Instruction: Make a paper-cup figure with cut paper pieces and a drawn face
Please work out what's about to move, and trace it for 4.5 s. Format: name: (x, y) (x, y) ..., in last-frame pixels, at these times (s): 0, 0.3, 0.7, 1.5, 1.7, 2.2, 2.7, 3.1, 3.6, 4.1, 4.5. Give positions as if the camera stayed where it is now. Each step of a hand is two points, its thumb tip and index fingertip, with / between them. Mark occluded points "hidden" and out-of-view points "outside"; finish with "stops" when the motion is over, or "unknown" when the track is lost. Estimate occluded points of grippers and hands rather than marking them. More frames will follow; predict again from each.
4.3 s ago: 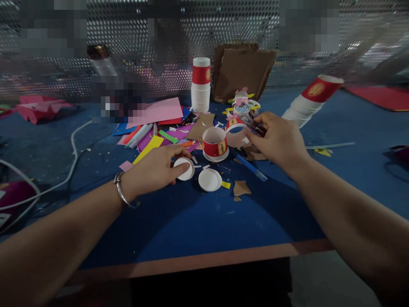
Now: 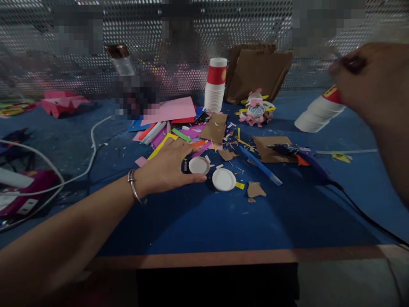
white paper cup base: (198, 165) (199, 159) (212, 156) (203, 147) (206, 148) (207, 153) (207, 151) (208, 152) (209, 154) (207, 152) (215, 177)
small metal scissors: (348, 62) (248, 136) (229, 151) (224, 148) (221, 154) (222, 160) (220, 163) (222, 159) (223, 158) (226, 153) (231, 160)
left hand: (206, 179)/(201, 154) (203, 171)/(200, 152) (222, 175)/(213, 145) (213, 164)/(210, 136) (209, 162)/(213, 137) (209, 168)/(220, 145) (212, 167)/(216, 139) (211, 168)/(221, 144) (210, 169)/(223, 147) (211, 167)/(216, 141) (228, 167)/(216, 189)
right hand: (331, 65)/(342, 64) (230, 141)/(236, 145) (220, 156)/(223, 160) (227, 152)/(226, 163) (221, 160)/(223, 171) (220, 164)/(225, 176) (219, 168)/(227, 179) (223, 161)/(229, 177) (224, 163)/(232, 178) (224, 160)/(235, 172) (223, 167)/(225, 168)

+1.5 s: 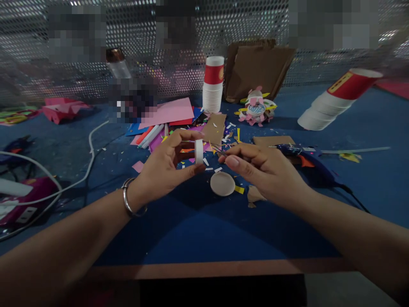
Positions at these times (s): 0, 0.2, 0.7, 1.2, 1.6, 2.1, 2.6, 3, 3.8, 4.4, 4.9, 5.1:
white paper cup base: (199, 152) (201, 154) (203, 158) (202, 156) (203, 158) (204, 160) (203, 157) (212, 184) (210, 189) (204, 166) (209, 172) (210, 173)
small metal scissors: (220, 153) (217, 160) (218, 166) (216, 168) (218, 164) (219, 164) (222, 158) (228, 165) (232, 164) (227, 159) (224, 167) (225, 168)
left hand: (209, 170)/(205, 140) (205, 167)/(208, 142) (206, 174)/(216, 150) (208, 172)/(212, 143) (208, 174)/(217, 149) (207, 175)/(218, 153) (208, 173)/(212, 145) (224, 174)/(212, 196) (223, 189)/(219, 194) (217, 167)/(215, 167) (220, 178)/(223, 174) (219, 179)/(221, 178)
right hand: (222, 159)/(223, 169) (216, 166)/(220, 177) (216, 170)/(222, 182) (215, 174)/(224, 185) (218, 168)/(227, 182) (219, 170)/(229, 184) (220, 167)/(232, 178) (220, 173)/(223, 173) (218, 184)/(228, 184) (223, 172)/(224, 167) (221, 178)/(225, 172) (222, 180)/(228, 178)

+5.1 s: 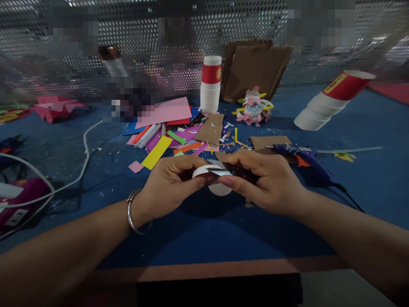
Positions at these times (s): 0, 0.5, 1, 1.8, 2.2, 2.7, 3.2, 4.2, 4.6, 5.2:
white paper cup base: (207, 173) (207, 174) (206, 174) (206, 174) (206, 174) (206, 176) (206, 177) (201, 176) (202, 180) (200, 193)
small metal scissors: (222, 168) (226, 170) (225, 169) (225, 170) (225, 169) (225, 170) (224, 170) (224, 159) (224, 169) (218, 186)
left hand: (216, 179)/(218, 178) (218, 181)/(221, 178) (217, 181)/(220, 177) (218, 180)/(217, 181) (219, 179)/(215, 181) (219, 181)/(213, 185) (219, 181)/(212, 186) (216, 179)/(209, 179) (217, 177)/(213, 182) (221, 208)/(211, 201)
right hand: (218, 179)/(225, 177) (219, 181)/(229, 180) (220, 179)/(232, 182) (219, 179)/(232, 183) (218, 178)/(233, 183) (217, 179)/(232, 184) (214, 177)/(225, 182) (212, 174)/(224, 170) (217, 180)/(219, 181) (221, 199)/(221, 198)

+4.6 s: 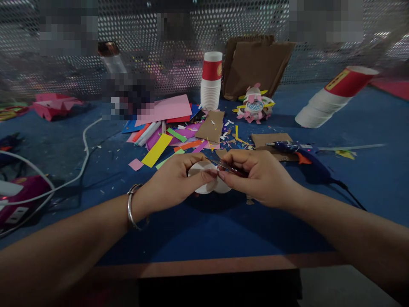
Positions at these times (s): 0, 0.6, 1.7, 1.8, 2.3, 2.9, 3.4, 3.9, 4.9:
white paper cup base: (203, 177) (201, 190) (202, 166) (202, 165) (206, 174) (207, 178) (207, 164) (217, 176) (213, 172)
small metal scissors: (225, 165) (219, 183) (226, 153) (225, 153) (222, 164) (222, 161) (229, 155) (234, 151) (234, 159)
left hand: (219, 174)/(214, 179) (222, 205)/(212, 197) (215, 159)/(209, 163) (216, 159)/(207, 162) (220, 171)/(211, 176) (219, 174)/(214, 177) (215, 167)/(200, 160) (214, 176)/(201, 173) (212, 154)/(224, 167)
right hand: (218, 177)/(221, 178) (222, 195)/(223, 195) (222, 160)/(223, 161) (221, 159)/(223, 162) (217, 173)/(222, 178) (221, 163)/(229, 177) (214, 170)/(221, 164) (217, 170)/(222, 167) (215, 172)/(221, 170)

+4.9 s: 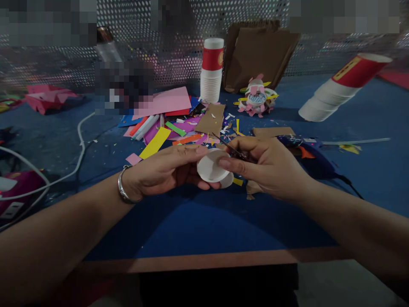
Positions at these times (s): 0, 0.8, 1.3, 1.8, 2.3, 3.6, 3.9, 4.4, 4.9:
white paper cup base: (213, 166) (202, 147) (203, 145) (203, 145) (201, 145) (204, 147) (201, 147) (210, 179) (209, 180)
small metal scissors: (235, 153) (221, 148) (219, 156) (219, 157) (217, 159) (221, 153) (220, 153) (230, 161) (229, 158)
left hand: (212, 147)/(224, 161) (205, 168)/(210, 133) (204, 165)/(212, 133) (204, 163)/(214, 130) (205, 165)/(213, 132) (203, 169)/(208, 137) (204, 169)/(204, 136) (220, 159)/(217, 183) (227, 178)/(217, 182)
right hand: (214, 166)/(221, 165) (221, 152)/(219, 161) (213, 165)/(218, 171) (214, 163)/(219, 170) (215, 165)/(220, 173) (218, 159)/(226, 173) (219, 161)/(230, 171) (215, 168)/(221, 169) (211, 167)/(223, 171)

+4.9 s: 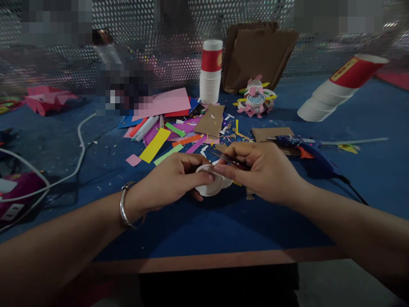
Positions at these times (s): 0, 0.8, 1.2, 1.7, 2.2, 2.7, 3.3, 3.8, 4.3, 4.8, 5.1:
white paper cup base: (209, 180) (207, 183) (206, 183) (208, 188) (202, 166) (204, 165) (204, 171) (201, 170) (201, 162) (211, 175) (207, 161)
small metal scissors: (229, 159) (227, 153) (228, 156) (230, 158) (222, 149) (218, 158) (221, 163) (222, 152) (223, 151) (229, 155) (231, 148)
left hand: (226, 178)/(217, 182) (226, 183)/(215, 188) (222, 182)/(212, 188) (224, 190)/(216, 198) (211, 161)/(211, 167) (213, 169)/(218, 166) (217, 173)/(215, 175) (217, 165)/(206, 177) (211, 159)/(209, 163) (215, 157)/(215, 169) (212, 179)/(214, 147)
right hand: (211, 168)/(223, 171) (210, 175)/(222, 174) (211, 175)/(221, 175) (215, 187)/(226, 185) (223, 154)/(225, 170) (217, 167)/(221, 172) (219, 171)/(230, 176) (223, 153)/(234, 173) (212, 163)/(225, 168) (213, 165)/(225, 170) (218, 157)/(223, 158)

